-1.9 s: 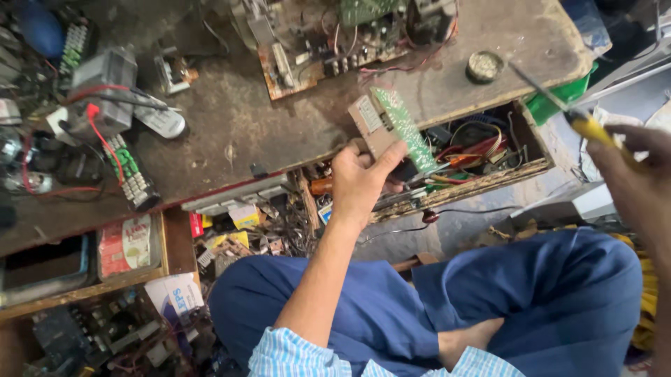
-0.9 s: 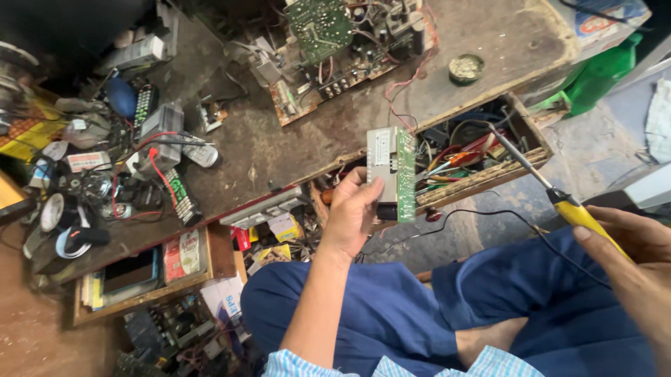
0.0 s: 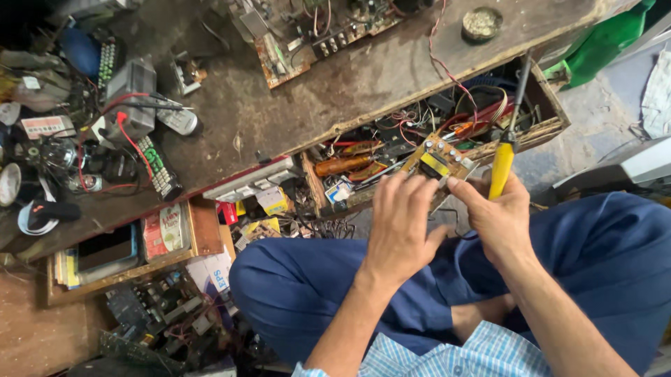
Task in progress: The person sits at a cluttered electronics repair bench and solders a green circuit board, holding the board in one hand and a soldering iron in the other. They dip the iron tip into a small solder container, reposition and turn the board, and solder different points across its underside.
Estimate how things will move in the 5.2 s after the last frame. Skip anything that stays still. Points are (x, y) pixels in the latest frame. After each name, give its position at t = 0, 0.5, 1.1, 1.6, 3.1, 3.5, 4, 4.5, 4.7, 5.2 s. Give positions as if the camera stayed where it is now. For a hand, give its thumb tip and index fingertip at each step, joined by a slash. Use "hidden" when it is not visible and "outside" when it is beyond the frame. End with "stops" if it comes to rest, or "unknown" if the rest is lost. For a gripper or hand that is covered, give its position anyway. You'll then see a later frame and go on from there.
small green circuit board with heatsink: (436, 168) (433, 182) (436, 183) (433, 179) (417, 179) (412, 179) (407, 148) (411, 148) (408, 145) (405, 145)
yellow-handled soldering iron: (505, 152) (513, 158) (510, 163) (513, 152) (495, 148) (482, 131) (471, 98) (478, 97) (516, 124) (506, 208)
left hand: (443, 231)/(431, 185) (417, 236)/(384, 180) (415, 232)/(391, 185) (415, 233)/(408, 197) (399, 226)/(402, 204) (358, 192)/(361, 170) (391, 165)/(384, 133) (396, 164)/(382, 136) (394, 163)/(376, 133) (391, 162)/(372, 134)
right hand: (452, 180)/(464, 172) (461, 190)/(487, 192) (460, 196)/(482, 193) (460, 181)/(483, 185) (443, 180)/(456, 174) (439, 170)/(452, 162) (432, 140)/(452, 133) (440, 138)/(457, 126) (489, 160)/(498, 143) (518, 240)/(528, 214)

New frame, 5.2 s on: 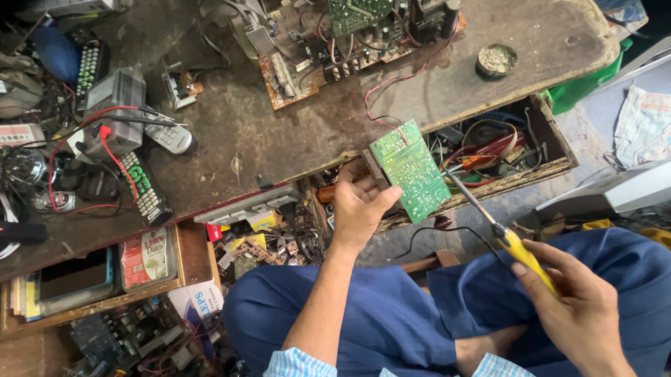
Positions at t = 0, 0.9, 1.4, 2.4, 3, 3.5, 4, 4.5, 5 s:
yellow-handled soldering iron: (507, 238) (482, 240) (506, 230) (483, 233) (476, 237) (473, 237) (469, 238) (472, 236) (474, 235)
right hand: (521, 271)/(530, 245) (498, 264)/(499, 239) (523, 257)/(527, 232) (505, 263)/(510, 236) (499, 268)/(504, 239) (496, 267)/(501, 240) (486, 264)/(493, 239) (491, 265)/(496, 238) (496, 267)/(498, 236)

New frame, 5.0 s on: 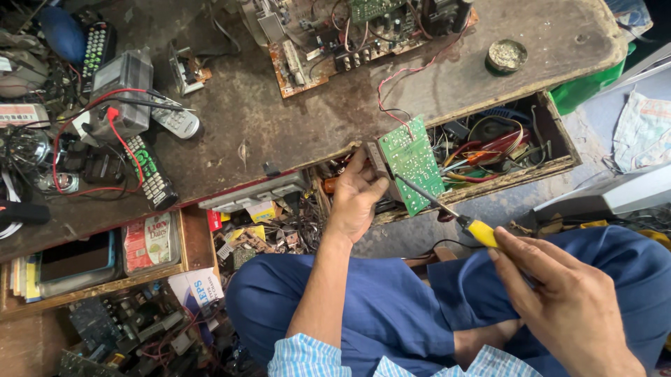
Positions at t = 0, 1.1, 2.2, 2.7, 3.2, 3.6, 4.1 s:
yellow-handled soldering iron: (476, 228) (626, 75) (473, 238) (458, 239) (447, 246) (454, 245) (471, 233)
right hand: (496, 260)/(500, 230) (655, 89)/(658, 74) (491, 259)/(491, 237) (474, 257)/(466, 239) (463, 264)/(454, 248) (465, 265)/(466, 245) (483, 257)/(489, 233)

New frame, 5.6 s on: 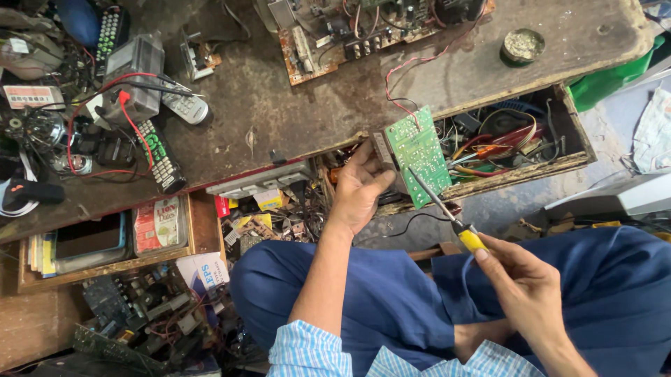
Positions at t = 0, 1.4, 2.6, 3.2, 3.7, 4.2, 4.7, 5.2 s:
yellow-handled soldering iron: (467, 236) (452, 242) (597, 78) (468, 233) (462, 235) (452, 240) (450, 242) (657, 143)
right hand: (481, 256)/(481, 236) (463, 263)/(459, 247) (608, 96)/(627, 82) (484, 253)/(482, 234) (478, 255)/(474, 235) (467, 257)/(458, 243) (464, 258)/(458, 242) (648, 177)/(655, 165)

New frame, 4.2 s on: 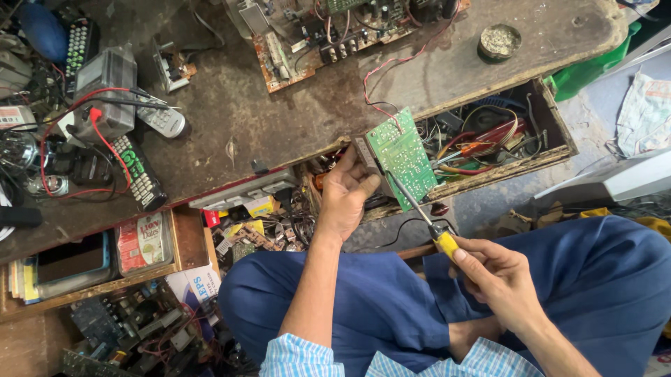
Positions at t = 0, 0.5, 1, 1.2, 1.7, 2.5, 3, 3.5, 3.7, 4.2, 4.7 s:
yellow-handled soldering iron: (443, 239) (442, 241) (638, 132) (614, 113) (478, 218) (472, 216) (469, 219) (455, 226) (448, 227) (460, 230) (611, 135)
right hand: (460, 255)/(450, 241) (456, 256)/(450, 240) (631, 167)/(638, 153) (625, 122)/(635, 111) (498, 244)/(499, 216) (489, 249)/(489, 220) (489, 244)/(491, 218) (472, 238)/(464, 223) (465, 238)/(452, 227) (476, 247)/(479, 228) (621, 153)/(629, 136)

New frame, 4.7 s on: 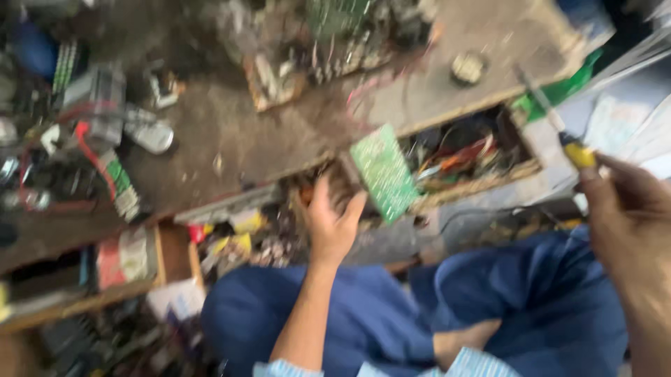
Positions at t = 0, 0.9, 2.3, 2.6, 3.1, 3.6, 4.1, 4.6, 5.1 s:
small green circuit board with heatsink: (383, 173) (394, 183) (393, 183) (394, 183) (395, 183) (395, 183) (395, 183) (390, 186) (388, 187)
yellow-handled soldering iron: (576, 151) (466, 229) (448, 229) (446, 233) (446, 235) (443, 235) (440, 240) (628, 133) (551, 91)
left hand: (365, 193)/(344, 160) (374, 196)/(366, 164) (374, 200)/(373, 169) (375, 200)/(374, 170) (376, 201)/(376, 172) (376, 201)/(376, 172) (376, 201)/(372, 168) (371, 202)/(370, 165) (370, 202)/(368, 165)
right hand: (585, 167)/(591, 152) (485, 247)/(485, 226) (466, 244)/(460, 228) (466, 247)/(457, 236) (466, 250)/(460, 237) (460, 253)/(457, 237) (453, 257)/(451, 238) (615, 164)/(622, 158) (565, 100)/(586, 90)

